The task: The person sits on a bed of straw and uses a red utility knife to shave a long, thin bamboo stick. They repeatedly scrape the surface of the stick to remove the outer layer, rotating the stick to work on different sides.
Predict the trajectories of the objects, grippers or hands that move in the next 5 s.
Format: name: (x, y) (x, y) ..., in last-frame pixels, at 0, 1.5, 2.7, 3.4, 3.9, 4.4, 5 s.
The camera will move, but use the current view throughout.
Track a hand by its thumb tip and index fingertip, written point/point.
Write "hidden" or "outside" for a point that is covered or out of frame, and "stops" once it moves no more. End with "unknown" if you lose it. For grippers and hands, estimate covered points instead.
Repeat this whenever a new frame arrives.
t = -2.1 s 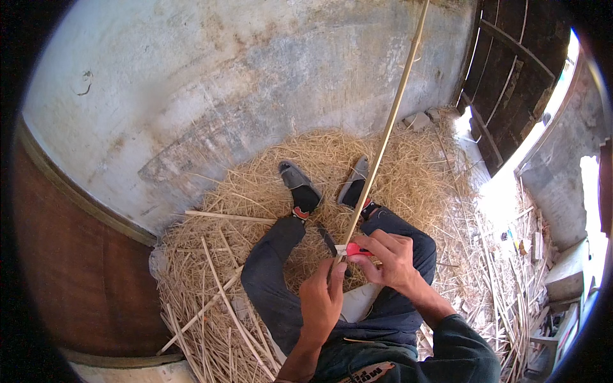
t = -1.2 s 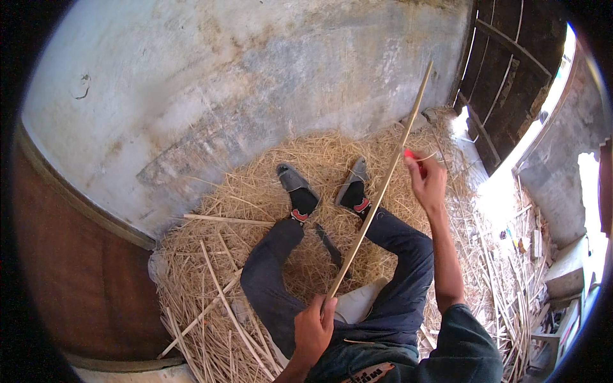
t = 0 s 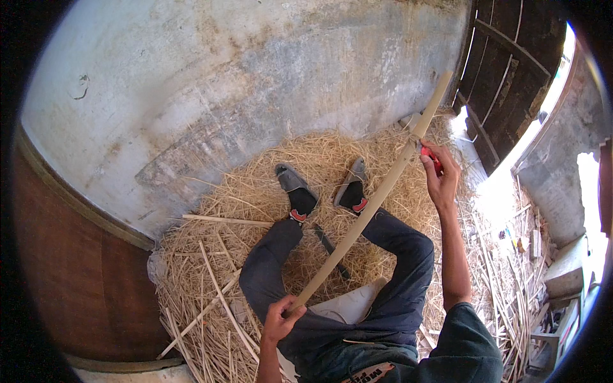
long thin bamboo stick: (375, 202) (358, 218) (370, 214) (377, 210) (339, 218) (349, 244) (316, 231)
red utility knife: (431, 158) (422, 166) (426, 175) (433, 177) (443, 176) (487, 178) (463, 181)
left hand: (306, 308)/(302, 303) (295, 303)/(289, 301) (310, 309)/(300, 303) (335, 269)/(337, 257) (308, 280)/(305, 272) (296, 291)/(293, 282) (281, 283)/(291, 282)
right hand: (424, 155)/(425, 142) (406, 160)/(409, 151) (417, 161)/(415, 164) (414, 172)/(412, 172) (426, 170)/(423, 171) (488, 159)/(482, 158) (459, 180)/(465, 177)

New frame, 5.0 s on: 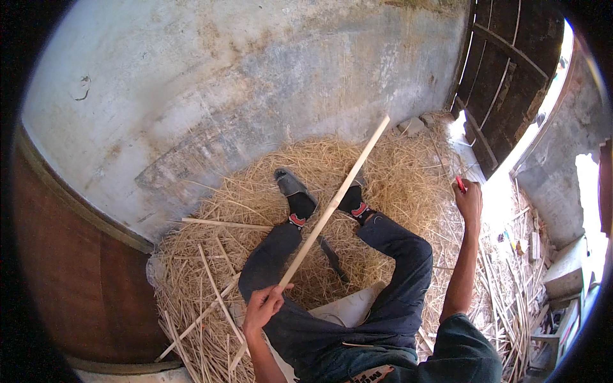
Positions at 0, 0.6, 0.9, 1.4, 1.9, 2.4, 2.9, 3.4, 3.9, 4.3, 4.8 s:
long thin bamboo stick: (314, 236) (350, 222) (357, 233) (371, 226) (389, 220) (366, 183) (391, 169) (403, 169) (381, 132) (376, 130) (383, 134)
red utility knife: (461, 185) (411, 199) (401, 208) (420, 199) (442, 191) (410, 206) (376, 228) (406, 196) (363, 245) (356, 253) (359, 249)
left hand: (280, 287)/(290, 286) (311, 277)/(327, 284) (315, 284)/(328, 289) (314, 305)/(316, 293) (286, 311)/(284, 312) (293, 290)/(295, 298) (323, 281)/(330, 289) (334, 293)/(330, 302) (354, 268)/(341, 276) (354, 260)/(350, 257) (350, 257)/(348, 257)
right hand: (457, 183)/(462, 180) (393, 194)/(384, 185) (378, 203)/(371, 197) (405, 188)/(399, 188) (439, 172)/(430, 169) (399, 195)/(395, 177) (366, 216)/(350, 210) (392, 189)/(379, 187) (356, 254)/(358, 237) (353, 261)/(354, 241) (357, 257)/(358, 239)

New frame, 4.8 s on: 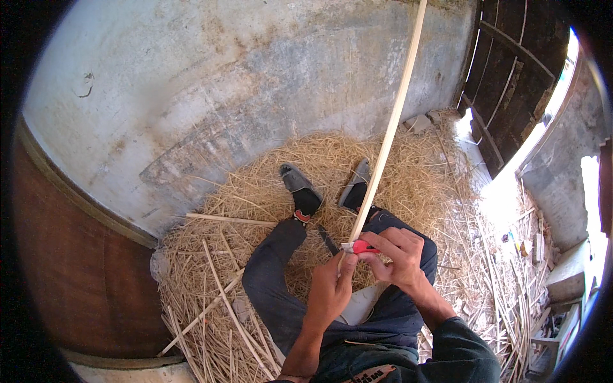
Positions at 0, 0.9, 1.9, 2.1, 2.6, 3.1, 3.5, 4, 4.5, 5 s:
long thin bamboo stick: (391, 131) (393, 136) (401, 140) (392, 131) (388, 135) (391, 142) (400, 165) (404, 149) (406, 154) (283, 139)
red utility knife: (365, 247) (373, 238) (375, 247) (365, 257) (368, 247) (390, 209) (403, 199) (407, 247) (412, 247) (438, 240)
left hand: (355, 255)/(353, 255) (349, 268)/(345, 273) (358, 273)/(345, 276) (364, 266)/(347, 267) (361, 268)/(339, 271) (351, 282)/(334, 286) (339, 300)/(337, 310) (349, 284)/(343, 288) (346, 285)/(339, 286) (279, 278)/(288, 287)
right hand: (362, 255)/(364, 237) (367, 243)/(369, 228) (366, 254)/(372, 240) (360, 264)/(362, 248) (363, 257)/(365, 238) (381, 212)/(386, 201) (400, 201)/(399, 204) (383, 247)/(384, 234) (394, 241)/(389, 245) (422, 238)/(435, 220)

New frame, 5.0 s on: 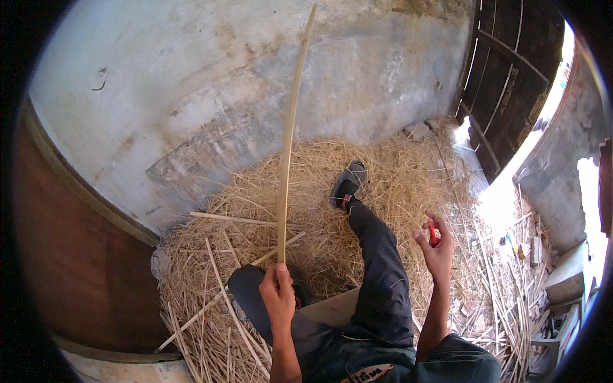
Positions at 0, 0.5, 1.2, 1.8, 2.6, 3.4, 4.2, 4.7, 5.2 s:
long thin bamboo stick: (288, 136) (377, 123) (386, 107) (378, 120) (401, 159) (400, 193) (388, 186) (327, 216) (347, 133)
red utility knife: (432, 233) (408, 223) (368, 234) (358, 227) (413, 180) (460, 126) (450, 112) (436, 128) (421, 147)
left hand: (281, 266)/(289, 276) (315, 283)/(319, 295) (335, 268)/(333, 276) (340, 251)/(330, 257) (335, 279)/(327, 283) (312, 306)/(304, 308) (280, 307)/(269, 304) (262, 305)/(250, 304) (301, 284)/(294, 283)
right hand: (417, 231)/(429, 214) (406, 228)/(404, 221) (362, 246)/(364, 227) (353, 235)/(355, 218) (406, 181)/(410, 172) (451, 125)/(457, 123) (447, 115)/(446, 111) (432, 131)/(432, 131) (396, 225)/(401, 217)

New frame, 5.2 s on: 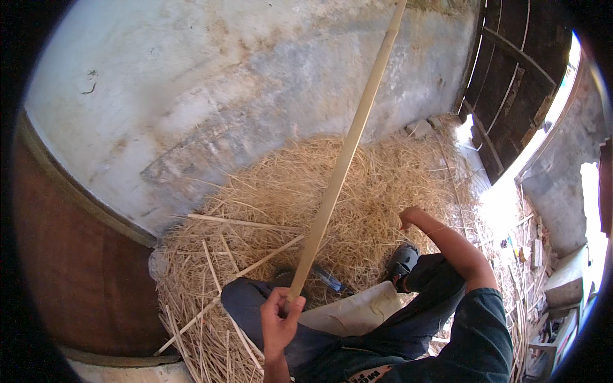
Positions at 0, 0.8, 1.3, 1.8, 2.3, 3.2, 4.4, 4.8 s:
long thin bamboo stick: (353, 138) (362, 124) (376, 124) (369, 129) (383, 148) (395, 133) (380, 191) (353, 203)
red utility knife: (432, 155) (380, 223) (365, 235) (367, 214) (400, 166) (405, 177) (417, 134) (415, 145)
left hand: (302, 297)/(295, 295) (329, 277)/(334, 285) (333, 273)/(334, 280) (328, 283)/(326, 289) (327, 302)/(326, 306) (334, 270)/(330, 258) (324, 310)/(319, 303) (308, 308)/(311, 306)
right hand: (400, 230)/(406, 221) (373, 231)/(374, 209) (362, 245)/(363, 224) (365, 222)/(364, 205) (395, 171)/(398, 158) (397, 183)/(401, 167) (423, 132)/(427, 129) (434, 175)/(441, 175)

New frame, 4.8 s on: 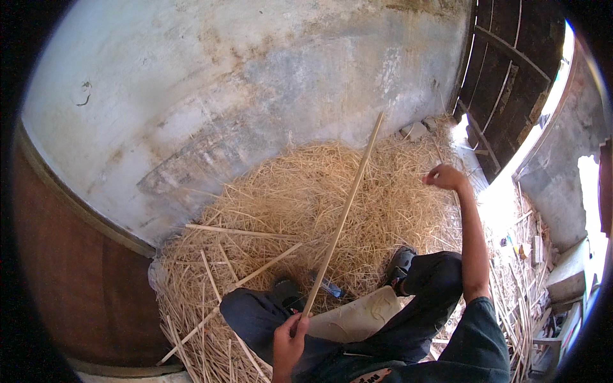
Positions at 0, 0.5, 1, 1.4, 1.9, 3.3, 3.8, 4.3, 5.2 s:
long thin bamboo stick: (346, 211) (378, 177) (400, 162) (397, 175) (343, 132) (388, 131) (382, 147) (387, 179) (359, 137)
red utility knife: (405, 150) (400, 169) (421, 171) (436, 155) (368, 232) (393, 188) (394, 172) (410, 133) (382, 216)
left hand: (306, 318)/(309, 315) (319, 296)/(340, 303) (332, 307)/(332, 295) (308, 306)/(298, 306) (318, 283)/(320, 282) (340, 288)/(338, 283) (332, 301)/(331, 297) (328, 318)/(326, 316) (331, 290)/(339, 290)
right hand: (426, 178)/(433, 177) (385, 174)/(377, 166) (398, 168)/(401, 174) (425, 141)/(418, 145) (362, 243)/(365, 223) (386, 194)/(390, 179) (386, 179)/(389, 167) (415, 135)/(418, 131) (363, 222)/(358, 210)

